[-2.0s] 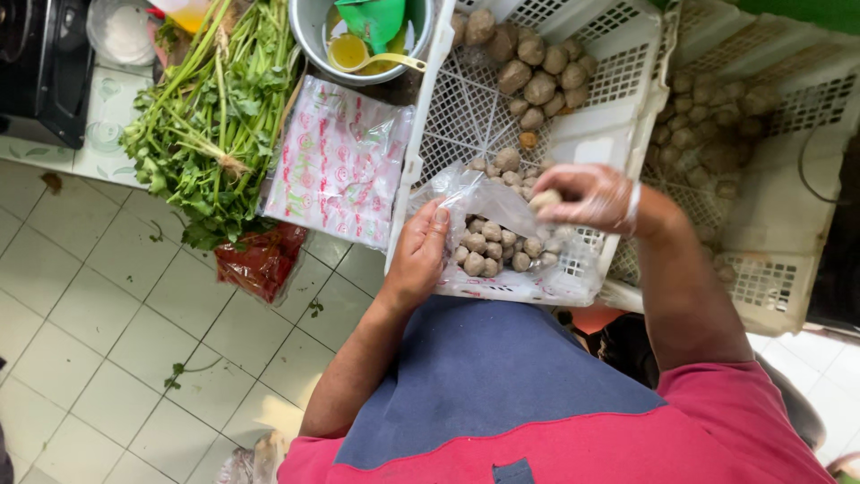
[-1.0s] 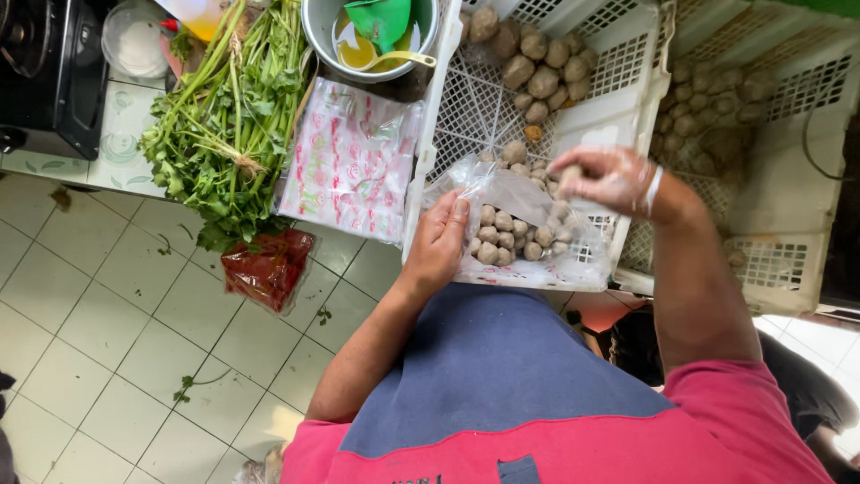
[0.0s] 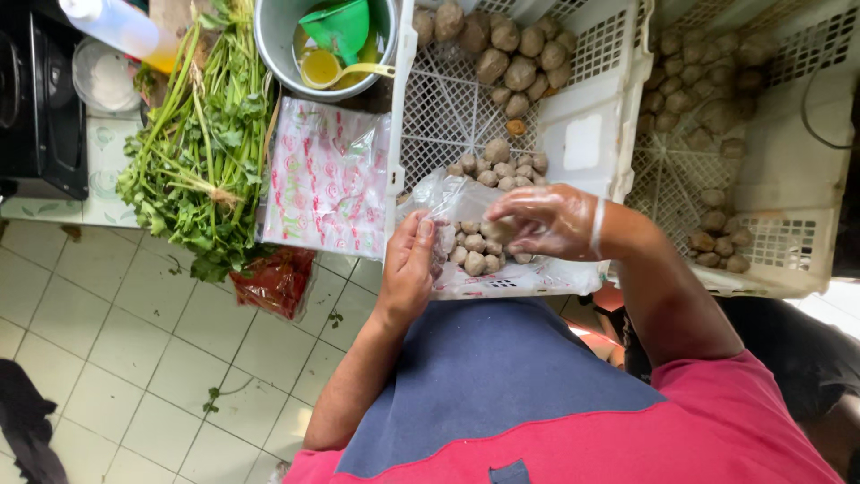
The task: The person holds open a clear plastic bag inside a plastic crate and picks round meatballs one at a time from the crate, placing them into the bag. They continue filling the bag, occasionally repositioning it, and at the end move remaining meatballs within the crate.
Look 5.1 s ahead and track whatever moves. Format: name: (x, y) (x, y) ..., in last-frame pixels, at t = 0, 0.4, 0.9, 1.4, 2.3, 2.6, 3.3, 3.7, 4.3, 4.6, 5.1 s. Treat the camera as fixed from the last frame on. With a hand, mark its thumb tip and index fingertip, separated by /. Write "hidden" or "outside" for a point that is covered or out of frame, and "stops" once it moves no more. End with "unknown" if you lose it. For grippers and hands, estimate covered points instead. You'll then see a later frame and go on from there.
clear plastic bag: (486, 239) (498, 240) (498, 234) (485, 234) (479, 235) (497, 239) (501, 237) (501, 234) (505, 94) (503, 103) (504, 102)
left hand: (429, 226)/(445, 225) (436, 251)/(448, 254) (440, 226)/(446, 212) (441, 229)/(450, 210) (433, 227)/(445, 211) (426, 236)/(437, 241) (429, 225)/(444, 216) (421, 201)/(437, 210) (431, 80)/(445, 88) (437, 102)/(455, 108) (441, 115)/(457, 119)
right hand: (523, 248)/(499, 219) (520, 173)/(520, 160) (545, 186)/(525, 171) (531, 254)/(508, 223) (518, 247)/(509, 228) (507, 180)/(499, 166) (517, 222)/(514, 194) (565, 208)/(549, 202) (573, 20)/(571, 10) (528, 147)/(539, 134) (505, 197)/(498, 182)

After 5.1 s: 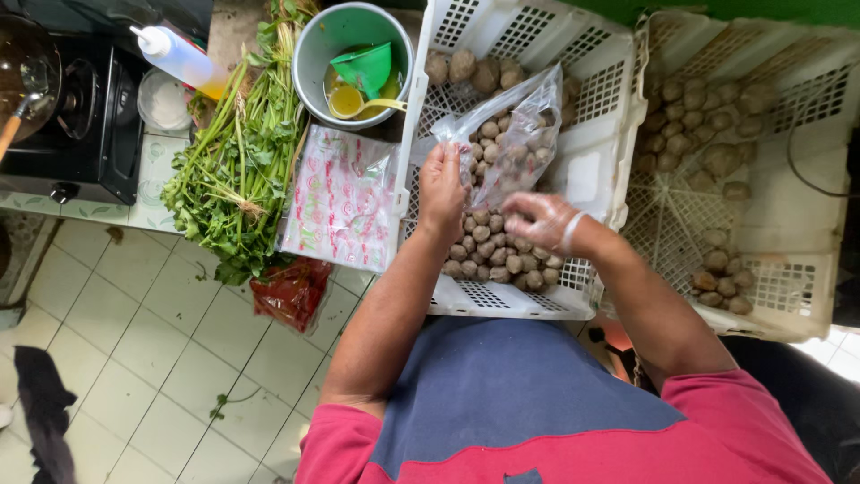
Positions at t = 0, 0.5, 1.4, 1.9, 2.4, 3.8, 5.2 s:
clear plastic bag: (511, 137) (503, 146) (495, 149) (495, 156) (497, 155) (493, 162) (491, 163)
left hand: (452, 147)/(467, 150) (438, 149)/(452, 149) (437, 177)/(453, 173) (434, 180)/(448, 174) (437, 181)/(452, 178) stops
right hand: (509, 224)/(503, 210) (553, 142)/(546, 148) (502, 216)/(490, 182) (525, 247)/(519, 238) (506, 237)/(492, 219) (510, 262)/(506, 241) (530, 260)/(526, 254)

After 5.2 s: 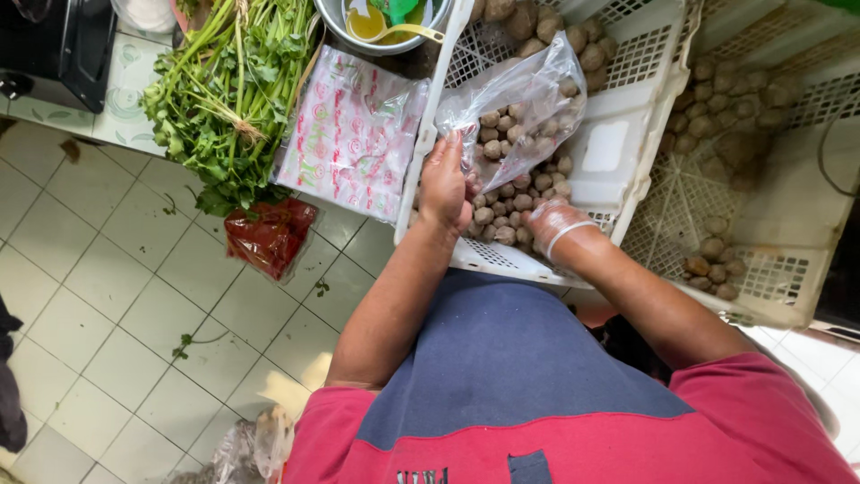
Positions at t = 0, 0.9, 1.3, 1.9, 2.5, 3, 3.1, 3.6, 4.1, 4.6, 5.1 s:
right hand: (533, 228)/(528, 222) (532, 223)/(523, 206) (507, 205)/(511, 179) (512, 207)/(506, 172) (532, 213)/(531, 195) (558, 197)/(552, 194) (555, 210)/(550, 198) (522, 184)/(504, 172) (522, 177)/(515, 141) (534, 197)/(529, 186) (532, 216)/(515, 202)

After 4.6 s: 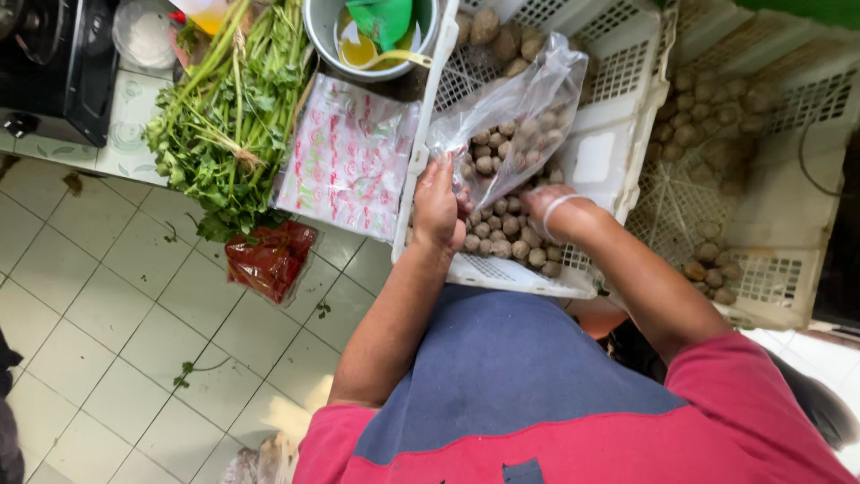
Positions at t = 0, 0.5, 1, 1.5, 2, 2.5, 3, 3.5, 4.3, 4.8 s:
right hand: (528, 210)/(523, 200) (527, 229)/(510, 216) (526, 242)/(509, 223) (515, 199)/(517, 177) (507, 239)/(500, 229) (529, 231)/(520, 224) (499, 220)/(485, 210) (503, 185)/(499, 162) (511, 255)/(501, 233) (507, 229)/(485, 199)

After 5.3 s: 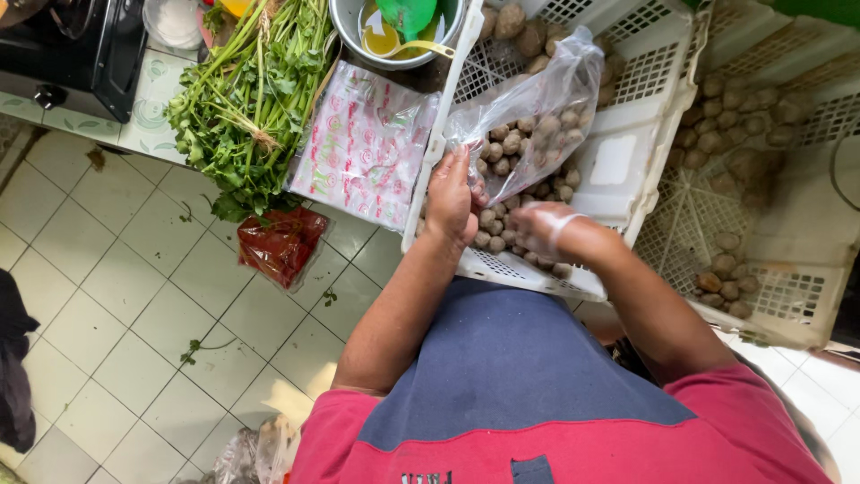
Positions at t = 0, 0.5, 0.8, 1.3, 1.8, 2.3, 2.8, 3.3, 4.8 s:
right hand: (522, 239)/(510, 225) (525, 216)/(506, 199) (521, 219)/(513, 214) (511, 177)/(504, 138) (498, 232)/(490, 225) (512, 237)/(494, 209) (517, 221)/(512, 214) (511, 233)/(511, 212) (505, 244)/(498, 232)

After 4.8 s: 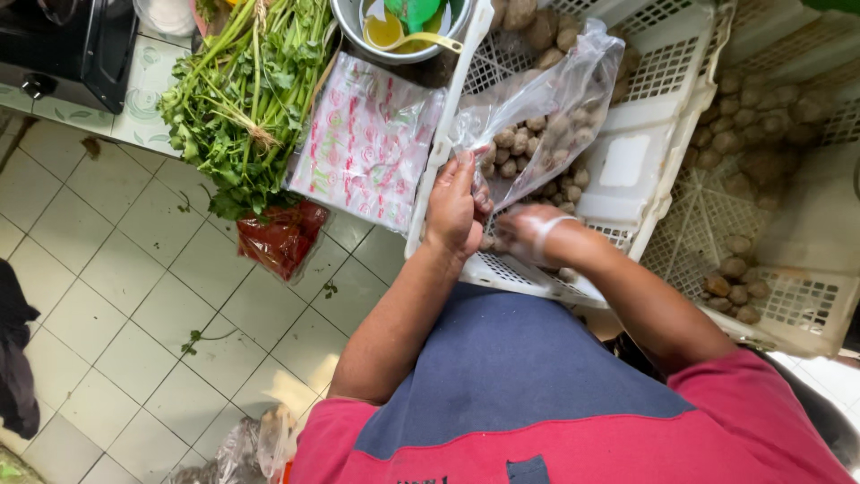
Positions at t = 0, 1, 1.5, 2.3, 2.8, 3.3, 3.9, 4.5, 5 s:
clear plastic bag: (540, 118) (554, 101) (549, 104) (547, 105) (544, 100) stops
left hand: (466, 155)/(484, 148) (510, 135)/(498, 92) (504, 139)/(509, 128) (487, 136)/(469, 88) (489, 141)/(477, 92) (488, 143)/(477, 91) (490, 144)/(472, 90) (488, 143)/(477, 94) (493, 148)/(480, 94)
right hand: (510, 244)/(503, 232) (491, 226)/(473, 212) (535, 209)/(527, 189) (475, 242)/(462, 236) (535, 169)/(533, 167) (516, 219)/(516, 211) (458, 240)/(448, 227) (464, 217)/(454, 212) (515, 176)/(517, 158)

